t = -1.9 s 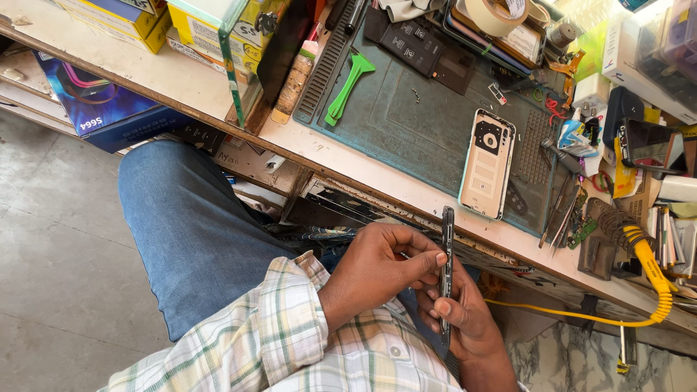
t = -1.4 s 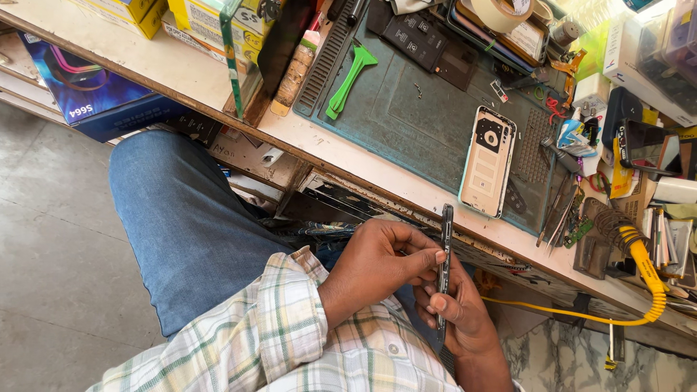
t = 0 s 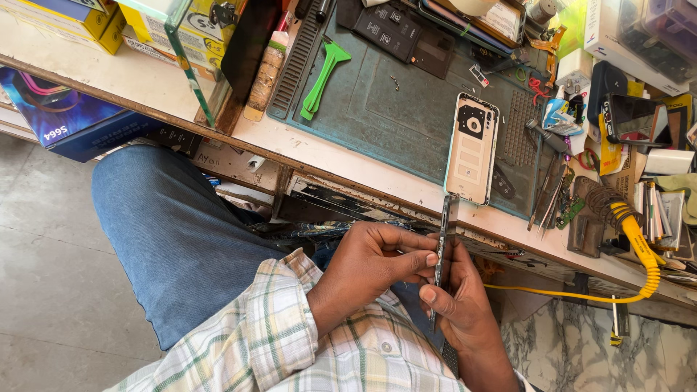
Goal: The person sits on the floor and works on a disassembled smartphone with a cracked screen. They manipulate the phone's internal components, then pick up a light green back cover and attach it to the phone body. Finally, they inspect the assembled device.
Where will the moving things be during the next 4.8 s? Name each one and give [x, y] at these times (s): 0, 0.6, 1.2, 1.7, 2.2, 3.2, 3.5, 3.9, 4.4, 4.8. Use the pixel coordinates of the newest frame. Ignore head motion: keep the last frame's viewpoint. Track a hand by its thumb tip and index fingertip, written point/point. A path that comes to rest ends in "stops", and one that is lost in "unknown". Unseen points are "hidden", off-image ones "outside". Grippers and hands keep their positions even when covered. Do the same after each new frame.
left hand: [428, 259]/[436, 248] [427, 262]/[431, 251] [425, 263]/[427, 256] [413, 265]/[417, 259] [406, 265]/[410, 260] [404, 266]/[408, 261] [403, 266]/[407, 262] [403, 256]/[406, 255] [398, 240]/[404, 242] [397, 239]/[403, 240]
right hand: [428, 288]/[429, 238] [419, 288]/[437, 232] [416, 288]/[442, 229] [410, 291]/[439, 230] [404, 291]/[440, 233] [407, 293]/[457, 232] [409, 293]/[457, 236] [409, 290]/[457, 230] [404, 295]/[468, 232] [444, 268]/[452, 233]

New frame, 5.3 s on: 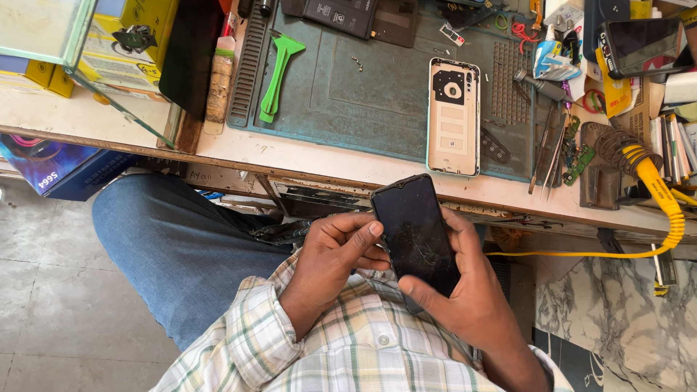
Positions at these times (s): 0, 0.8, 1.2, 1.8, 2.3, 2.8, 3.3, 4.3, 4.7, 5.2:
left hand: [376, 226]/[386, 227] [391, 235]/[401, 225] [394, 238]/[403, 230] [393, 240]/[401, 235] [393, 243]/[398, 243] [393, 246]/[402, 239] [393, 245]/[400, 242] [387, 249]/[391, 245] stops
right hand: [402, 279]/[438, 210] [407, 286]/[431, 205] [406, 286]/[432, 205] [406, 288]/[440, 205] [406, 292]/[440, 203] [411, 292]/[428, 207] [411, 292]/[428, 207] [405, 293]/[427, 207] stops

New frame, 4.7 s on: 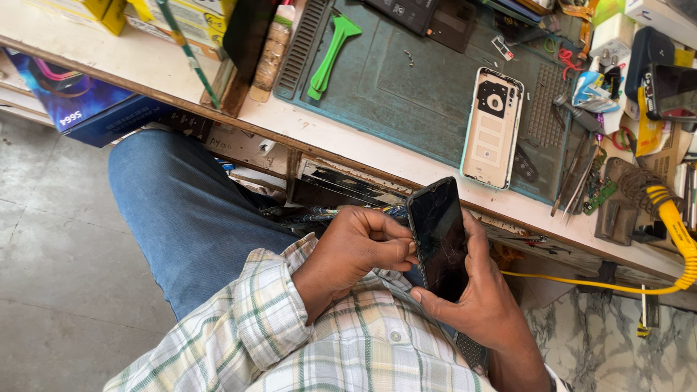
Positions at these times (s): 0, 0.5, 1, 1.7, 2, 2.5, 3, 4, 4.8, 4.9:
black smartphone body with cracked screen: [440, 241] [442, 241] [447, 240] [442, 237] [436, 236] [437, 236] [436, 246] [424, 242] stops
left hand: [408, 248]/[411, 245] [409, 246]/[413, 245] [419, 244]/[427, 238] [416, 242]/[421, 242] [417, 238]/[426, 231] [417, 244]/[422, 231] [422, 251]/[424, 239] [401, 198]/[401, 215] [401, 231]/[410, 225] [401, 232]/[408, 227]
right hand: [417, 292]/[455, 210] [418, 292]/[465, 210] [430, 295]/[455, 213] [418, 292]/[450, 208] [432, 292]/[435, 215] [424, 290]/[439, 213] [433, 297]/[426, 215] [467, 253]/[416, 245] [454, 253]/[429, 238] [452, 253]/[427, 239]

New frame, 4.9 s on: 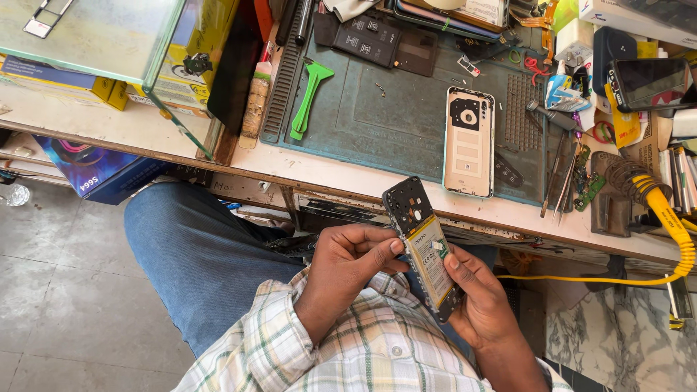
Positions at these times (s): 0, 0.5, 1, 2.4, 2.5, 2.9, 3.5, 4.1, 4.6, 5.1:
black smartphone body with cracked screen: [424, 249] [423, 242] [421, 247] [397, 236] [392, 236] [387, 236] [385, 234] [378, 228] [377, 253] [376, 231]
light green and white phone back cover: [469, 143] [469, 143] [469, 143] [482, 109] [477, 106] [458, 132] [455, 134] [418, 217] [392, 231] [411, 215]
left hand: [395, 244]/[402, 238] [387, 239]/[397, 236] [388, 237]/[400, 229] [382, 221]/[401, 196] [376, 221]/[398, 196] [371, 221]/[390, 194] [368, 215]/[390, 193] [355, 231]/[378, 191] [357, 254]/[380, 196] [343, 218]/[389, 202]
right hand: [452, 257]/[427, 248] [452, 261]/[434, 248] [457, 262]/[433, 252] [521, 136]/[536, 133] [514, 140]/[528, 133] [476, 187]/[475, 175] [464, 182]/[492, 133] [446, 288]/[447, 212] [413, 300]/[418, 225] [434, 286]/[431, 218]

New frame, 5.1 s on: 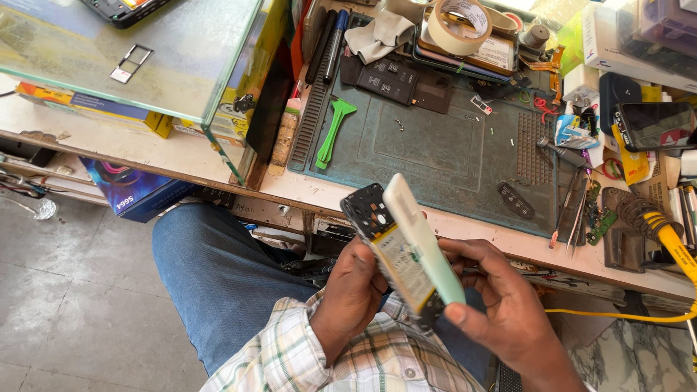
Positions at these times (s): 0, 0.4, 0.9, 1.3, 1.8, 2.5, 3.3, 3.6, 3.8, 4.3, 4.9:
black smartphone body with cracked screen: [391, 257] [380, 252] [388, 255] [384, 256] [380, 255] [378, 271] [386, 281] [387, 284] [384, 282] [389, 282] [386, 291]
light green and white phone back cover: [424, 242] [447, 247] [433, 261] [419, 261] [415, 246] [483, 184] stops
left hand: [361, 243]/[402, 230] [337, 229]/[392, 207] [344, 237]/[401, 228] [341, 237]/[404, 218] [344, 243]/[392, 230] [384, 262]/[384, 250] [396, 277]/[388, 258] [401, 281]/[397, 267] [402, 278]/[400, 265] [390, 275]/[399, 251] [382, 273]/[397, 262]
right hand: [447, 309]/[442, 245] [485, 299]/[449, 249] [469, 315]/[442, 261] [442, 315]/[428, 259] [425, 311]/[445, 248] [487, 224]/[509, 180] [415, 284]/[413, 278] [420, 276]/[414, 277] [419, 274]/[411, 275] [419, 281]/[408, 271] [455, 267]/[453, 251]

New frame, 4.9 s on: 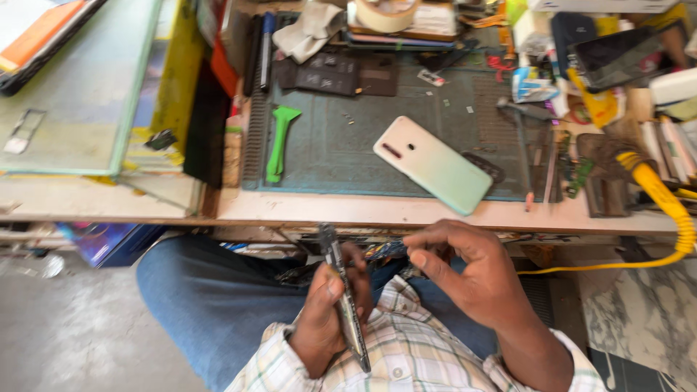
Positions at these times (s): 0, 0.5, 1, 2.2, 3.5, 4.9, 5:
black smartphone body with cracked screen: [346, 298] [345, 297] [345, 295] [348, 291] [355, 274] [365, 277] [365, 276]
left hand: [333, 283]/[359, 264] [332, 276]/[364, 263] [337, 286]/[357, 270] [356, 294]/[361, 256] [356, 268]/[358, 255] [363, 283]/[341, 213] [360, 280]/[342, 214]
right hand: [412, 260]/[409, 244] [362, 310]/[359, 285] [363, 304]/[362, 288] [372, 293]/[367, 290] [377, 301]/[385, 283] stops

